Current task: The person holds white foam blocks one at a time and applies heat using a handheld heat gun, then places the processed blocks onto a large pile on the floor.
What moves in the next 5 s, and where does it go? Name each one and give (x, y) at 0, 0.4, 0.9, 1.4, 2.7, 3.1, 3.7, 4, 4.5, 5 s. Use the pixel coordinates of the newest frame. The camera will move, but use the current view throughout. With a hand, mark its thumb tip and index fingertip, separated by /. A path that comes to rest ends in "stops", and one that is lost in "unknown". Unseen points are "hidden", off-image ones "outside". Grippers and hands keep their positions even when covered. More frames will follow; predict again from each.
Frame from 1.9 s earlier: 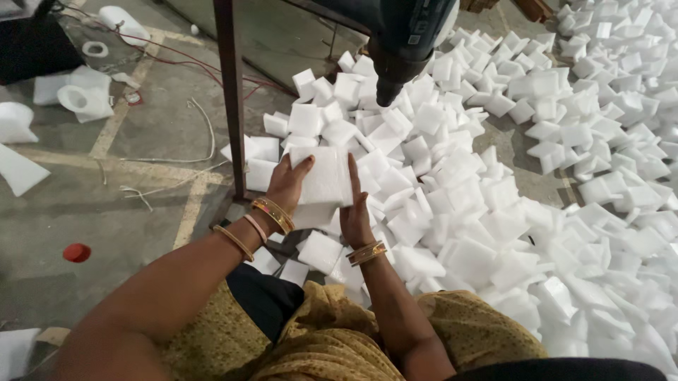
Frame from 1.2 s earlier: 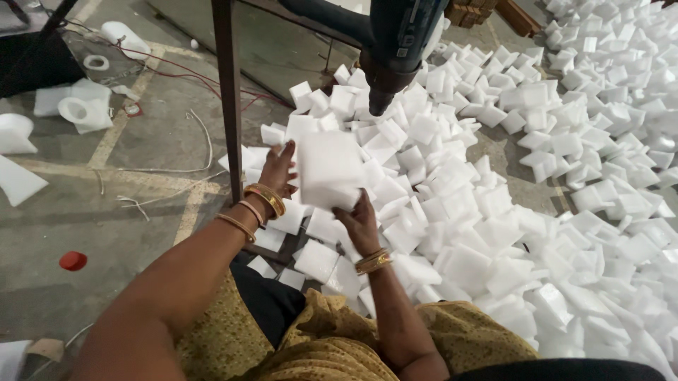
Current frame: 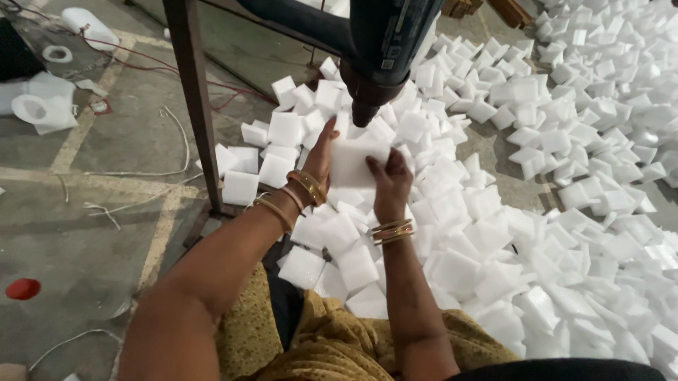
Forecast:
white foam corner block: (358, 163) (324, 194) (309, 205) (315, 206) (302, 202) (356, 222) hidden hidden hidden hidden
left hand: (332, 119)/(342, 127) (308, 151)/(307, 142) (294, 147)/(296, 135) (295, 145)/(304, 132) (298, 176)/(309, 159) (298, 197)/(289, 178) (293, 213)/(289, 197) (288, 216)/(284, 201) (291, 217)/(289, 201) (296, 218)/(295, 201)
right hand: (370, 159)/(377, 147) (339, 182)/(339, 177) (323, 190)/(319, 188) (328, 193)/(328, 190) (329, 194)/(338, 180) (364, 215)/(368, 215) (426, 182)/(431, 177) (387, 208)/(402, 192) (392, 217)/(393, 206) (413, 227)/(408, 223)

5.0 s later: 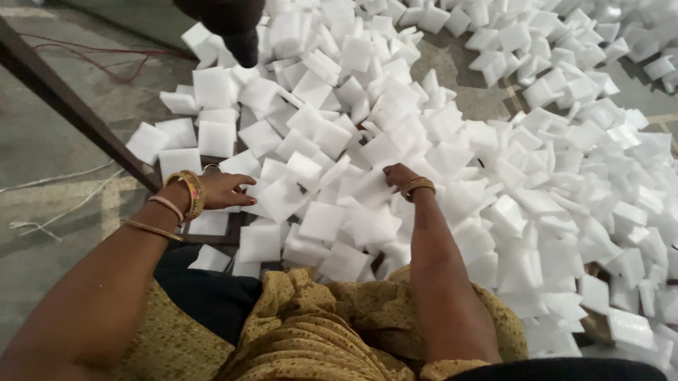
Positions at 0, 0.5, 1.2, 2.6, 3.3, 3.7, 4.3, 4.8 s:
white L-shaped foam block: hidden hidden hidden hidden hidden (361, 128) (208, 153) (174, 188)
left hand: (254, 203)/(252, 182) (248, 207)/(247, 190) (245, 215)/(245, 202) (255, 209)/(259, 201) (250, 208)/(256, 192) (248, 197)/(249, 179) (166, 127)/(194, 150) (163, 171)/(186, 157)
right hand: (390, 180)/(384, 177) (412, 138)/(410, 130) (391, 152)/(395, 144) (362, 116)/(360, 113) (354, 133)/(353, 130) (357, 156)/(356, 148) (241, 197)/(238, 187) (232, 209)/(217, 204)

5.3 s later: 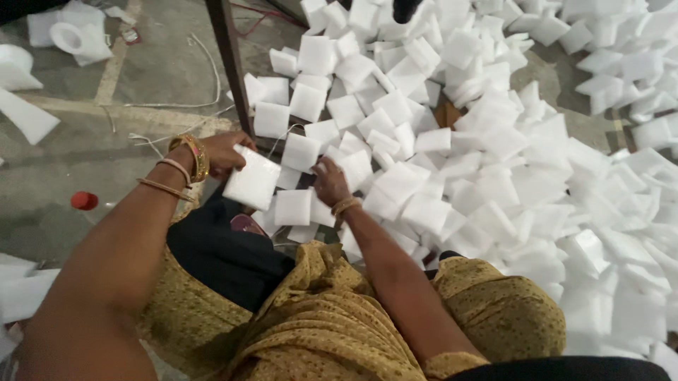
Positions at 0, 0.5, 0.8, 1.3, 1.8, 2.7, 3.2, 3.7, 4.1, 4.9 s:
white L-shaped foam block: (252, 178) (262, 175) (266, 176) (289, 178) (284, 174) (293, 173) (293, 175) (250, 180) (270, 178) (283, 169)
left hand: (240, 169)/(252, 152) (256, 159)/(269, 145) (265, 161)/(276, 147) (289, 161)/(302, 152) (301, 160)/(296, 155) (310, 163)/(308, 158) (308, 165)/(311, 156) (262, 169)/(271, 164) (284, 167)/(291, 161) (288, 162)/(300, 142)
right hand: (318, 184)/(312, 168) (343, 198)/(336, 175) (399, 193)/(397, 184) (535, 224)/(540, 210) (377, 175)/(378, 162) (452, 212)/(449, 203) (462, 186)/(464, 185) (400, 182)/(400, 165) (439, 162)/(437, 155) (415, 187)/(425, 178)

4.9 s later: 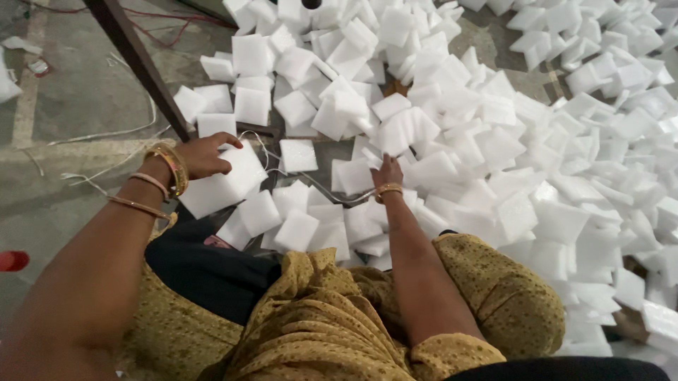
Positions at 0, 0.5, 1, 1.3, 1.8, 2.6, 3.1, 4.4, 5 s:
white L-shaped foam block: (222, 181) (223, 180) (230, 142) (240, 141) (255, 154) (262, 151) (286, 100) (262, 156) (247, 123)
flat white foam square: hidden (317, 179) (286, 130) (275, 126) (287, 140) (295, 137) (329, 81) (291, 142) hidden
left hand: (225, 173)/(237, 148) (236, 164)/(236, 146) (213, 130)/(202, 96) (225, 126)/(210, 87) (245, 128)/(246, 115) (251, 124)/(255, 111) (271, 67)/(278, 59) (255, 129)/(254, 120) (188, 98)/(215, 107)
right hand: (371, 168)/(379, 157) (333, 166)/(336, 155) (302, 142)/(308, 138) (298, 141)/(288, 133) (291, 145)/(290, 114) (306, 145)/(299, 112) (369, 88)/(326, 72) (297, 168)/(295, 117) (269, 172)/(278, 146)

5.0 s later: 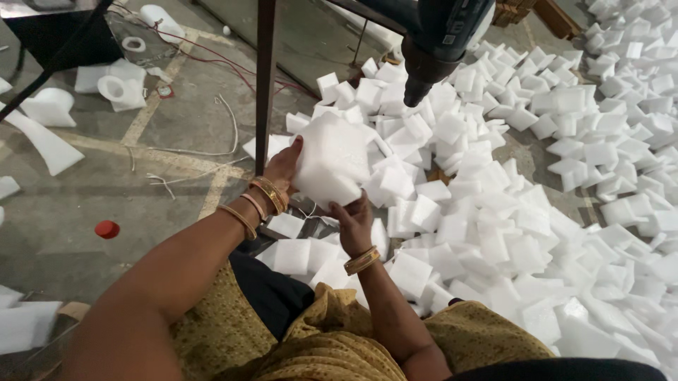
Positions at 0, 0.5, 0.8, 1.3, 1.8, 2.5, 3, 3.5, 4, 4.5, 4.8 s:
white L-shaped foam block: (331, 162) (345, 185) (379, 175) (408, 142) (364, 190) (352, 201) (342, 194) (332, 204) (422, 177) hidden hidden
left hand: (298, 134)/(307, 145) (345, 154)/(326, 138) (367, 138)/(357, 125) (388, 100)/(382, 92) (346, 152)/(359, 163) (337, 154)/(336, 144) (319, 140)/(354, 160) (337, 160)/(355, 166) (315, 177)/(322, 170) (313, 171)/(330, 156) (303, 170)/(324, 154)
right hand: (337, 204)/(347, 186) (356, 209)/(363, 184) (398, 176)/(403, 167) (427, 136)/(434, 131) (371, 181)/(378, 176) (370, 182)/(366, 174) (333, 227)/(342, 212) (371, 193)/(380, 178) (476, 191)/(474, 190) (437, 211)/(440, 211) (375, 254)/(381, 247)

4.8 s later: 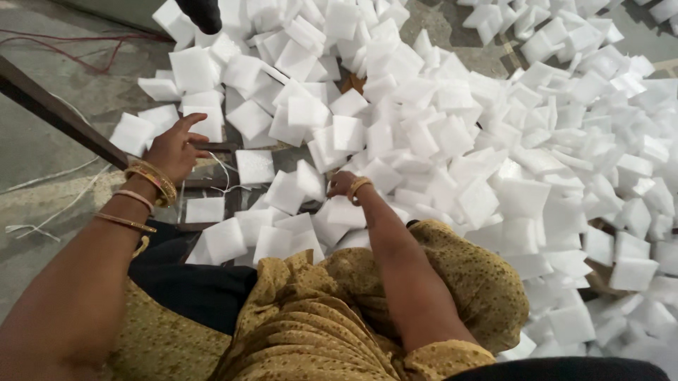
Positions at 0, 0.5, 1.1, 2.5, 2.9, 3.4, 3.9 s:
white L-shaped foam block: hidden hidden (349, 202) (295, 182) (248, 187) (220, 186) (229, 159)
flat white foam square: hidden hidden hidden (309, 216) (309, 216) (311, 206) (258, 140)
left hand: (188, 145)/(206, 116) (197, 177)/(204, 161) (208, 179)/(209, 163) (213, 188)/(207, 167) (247, 180)/(241, 170) (225, 179)/(214, 152) (218, 148)/(204, 130)
right hand: (328, 194)/(333, 185) (372, 162)/(380, 150) (359, 159)/(362, 149) (308, 166)/(300, 157) (276, 157)/(265, 147) (316, 231)/(308, 209) (270, 156)/(277, 139)

